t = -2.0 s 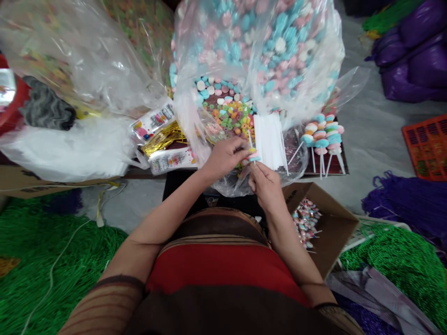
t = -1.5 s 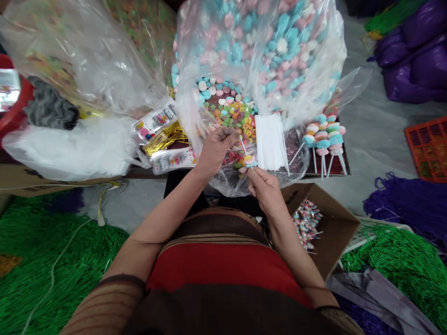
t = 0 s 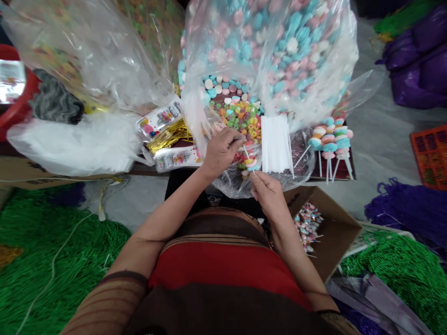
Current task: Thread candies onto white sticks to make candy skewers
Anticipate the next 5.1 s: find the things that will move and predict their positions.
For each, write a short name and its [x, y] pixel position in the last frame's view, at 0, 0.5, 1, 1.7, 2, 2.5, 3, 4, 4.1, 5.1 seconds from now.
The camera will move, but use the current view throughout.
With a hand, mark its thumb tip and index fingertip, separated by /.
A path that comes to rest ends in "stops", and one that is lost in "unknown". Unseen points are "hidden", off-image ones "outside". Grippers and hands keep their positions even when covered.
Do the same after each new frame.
white stick stacked with colorful candies: [250, 163] [252, 161] [270, 155] [270, 159] [271, 150] [269, 137] [269, 139] [262, 147] [256, 153] [248, 161]
yellow gummy ring: [249, 162] [252, 161] [270, 156] [270, 159] [271, 150] [269, 134] [269, 136] [262, 144] [255, 151] [248, 161]
orange-yellow gummy ring: [242, 141] [250, 156] [270, 153] [271, 156] [271, 147] [270, 131] [270, 133] [262, 142] [255, 148] [246, 159]
blue round marshmallow: hidden hidden hidden hidden [217, 95] [251, 148] [251, 148] [236, 146] [234, 145] [240, 145]
left hand: [242, 139]/[242, 143] [251, 140]/[250, 132] [248, 120]/[249, 113] [209, 94]/[211, 93] [220, 101]/[221, 97] [246, 146]/[248, 145] [251, 150]/[246, 146] [239, 145]/[237, 146] [237, 144]/[235, 144] [238, 149]/[244, 141]
right hand: [247, 171]/[240, 177] [250, 169]/[242, 175] [261, 163]/[256, 175] [263, 167]/[258, 180] [262, 159]/[260, 174] [252, 148]/[252, 150] [254, 148]/[256, 156] [255, 160]/[248, 161] [254, 166]/[245, 166] [251, 173]/[240, 175]

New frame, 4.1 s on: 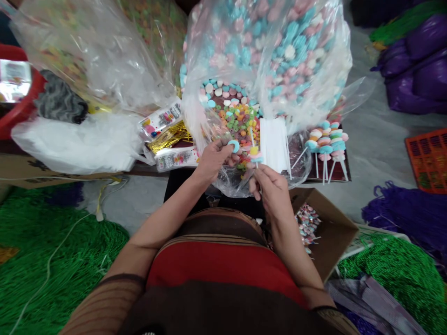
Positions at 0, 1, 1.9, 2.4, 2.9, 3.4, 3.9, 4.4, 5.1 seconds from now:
white stick stacked with colorful candies: [255, 154] [248, 162] [267, 153] [266, 154] [259, 156] [259, 156] [253, 155] [263, 154] [258, 155]
yellow gummy ring: [254, 152] [247, 162] hidden hidden hidden hidden hidden hidden hidden
orange-yellow gummy ring: [254, 149] [245, 159] hidden hidden hidden hidden hidden hidden hidden
blue round marshmallow: [234, 146] [239, 146] [266, 147] [265, 147] [260, 150] [259, 151] [252, 151] [263, 152] [258, 150]
green gummy ring: hidden hidden hidden hidden hidden [236, 130] [246, 133] [263, 145] [258, 145]
left hand: [236, 145]/[235, 145] [237, 150]/[243, 143] [233, 127]/[234, 131] [233, 131]/[230, 134] [237, 131]/[233, 134] [237, 129]/[236, 133] [249, 129]/[246, 131] [253, 142]/[262, 141] [239, 131]/[239, 136]
right hand: [253, 166]/[244, 166] [250, 173]/[240, 175] [262, 165]/[260, 171] [262, 167]/[259, 174] [258, 168]/[254, 174] stops

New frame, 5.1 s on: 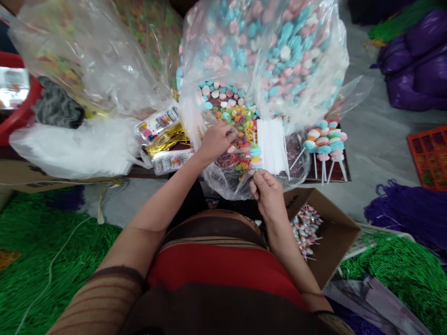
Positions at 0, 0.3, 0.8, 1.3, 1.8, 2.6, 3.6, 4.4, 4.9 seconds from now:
white stick stacked with colorful candies: [256, 156] [250, 157] [249, 158] [252, 160] [268, 153] [260, 145] [269, 146] [267, 142] [253, 156]
blue round marshmallow: [256, 152] [250, 153] [248, 154] [252, 155] [269, 150] [261, 141] [270, 143] [267, 140] [252, 150]
green gummy ring: [255, 146] [249, 148] [247, 149] [252, 150] [270, 144] [262, 134] [271, 136] [269, 134] [252, 144]
orange gummy ring: [235, 133] [245, 135] [242, 136] [250, 146] [272, 140] [263, 131] [273, 132] [270, 130] [252, 140]
pink round marshmallow: [231, 149] hidden hidden hidden [233, 148] [242, 149] [252, 158] [250, 156] [229, 144]
left hand: [237, 133]/[237, 137] [247, 130]/[241, 135] [247, 134]/[241, 134] [259, 140]/[250, 148] [240, 135]/[244, 136] [246, 138]/[243, 137] [214, 105]/[214, 101] [250, 155]/[254, 152] [230, 137]/[235, 139]
right hand: [254, 169]/[249, 176] [250, 170]/[243, 176] [251, 170]/[243, 176] [249, 172]/[243, 178] [259, 165]/[253, 171] [244, 154]/[242, 149] [252, 156]/[254, 162] [249, 156]/[251, 159] [249, 170]/[241, 173]

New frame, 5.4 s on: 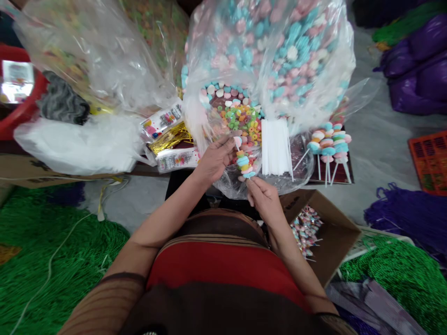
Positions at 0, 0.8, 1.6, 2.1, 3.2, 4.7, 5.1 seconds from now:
white stick stacked with colorful candies: [245, 166] [246, 163] [240, 162] [240, 154] [330, 142] [326, 146] [326, 146]
blue round marshmallow: [243, 161] [245, 158] [238, 157] [238, 153] hidden hidden hidden
left hand: [239, 135]/[241, 135] [240, 145]/[246, 140] [238, 144]/[241, 142] [233, 141]/[233, 135] [234, 150]/[237, 144] [241, 151]/[246, 138] [243, 154]/[243, 150]
right hand: [244, 179]/[236, 182] [246, 175]/[236, 179] [245, 169]/[239, 177] [248, 172]/[238, 169] [313, 162]/[312, 155] [243, 173]/[241, 176] [242, 173]/[239, 177]

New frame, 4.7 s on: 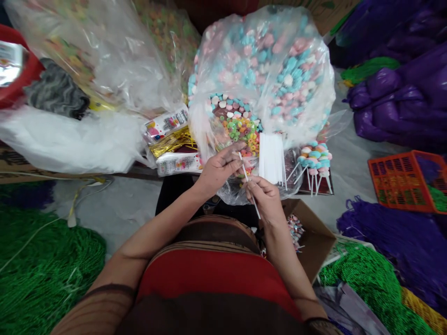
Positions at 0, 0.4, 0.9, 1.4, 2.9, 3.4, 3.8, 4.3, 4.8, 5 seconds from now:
white lollipop stick: [249, 184] [249, 189] [249, 187] [247, 184] [245, 183] [262, 168] [262, 174] [260, 175] [249, 186] [247, 186]
white and blue marshmallow: hidden hidden hidden hidden hidden [247, 159] [248, 165] [243, 163] [234, 155] [235, 154]
left hand: [246, 160]/[249, 148] [248, 163]/[245, 159] [237, 144]/[243, 141] [224, 116]/[227, 117] [235, 113]/[232, 108] [245, 163]/[247, 157] [242, 168]/[243, 156] [247, 165]/[243, 164] [238, 155]/[234, 155] [240, 154]/[234, 155]
right hand: [246, 180]/[242, 183] [244, 181]/[240, 184] [244, 176]/[240, 178] [241, 172]/[237, 177] [241, 173]/[234, 175] [262, 157]/[254, 169] [250, 163]/[249, 167] [250, 165]/[247, 162] [243, 179]/[233, 171] [240, 178]/[230, 173]

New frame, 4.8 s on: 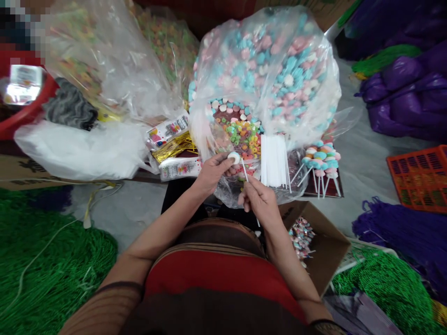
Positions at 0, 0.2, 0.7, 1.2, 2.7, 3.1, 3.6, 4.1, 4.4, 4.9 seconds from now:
white lollipop stick: [250, 190] [248, 189] [250, 192] [244, 187] [255, 178] [255, 177] [254, 177] [247, 178] stops
white and blue marshmallow: [234, 158] [235, 157] [239, 161] [229, 155] [255, 170] [254, 171] [254, 171] [247, 172] stops
green gummy ring: hidden hidden hidden hidden hidden hidden hidden [240, 142] [240, 145] [240, 155]
left hand: [238, 158]/[235, 158] [239, 158]/[234, 158] [239, 165]/[238, 163] [230, 158]/[230, 154] [233, 132]/[232, 131] [232, 142]/[232, 141] [229, 138]/[232, 140] [244, 139]/[239, 138] [244, 145]/[237, 142] [242, 150]/[234, 142]
right hand: [243, 183]/[234, 174] [240, 181]/[231, 176] [241, 180]/[232, 178] [239, 183]/[230, 180] [253, 175]/[245, 180] [252, 177]/[245, 182] [251, 176]/[244, 182] [245, 177]/[238, 183] stops

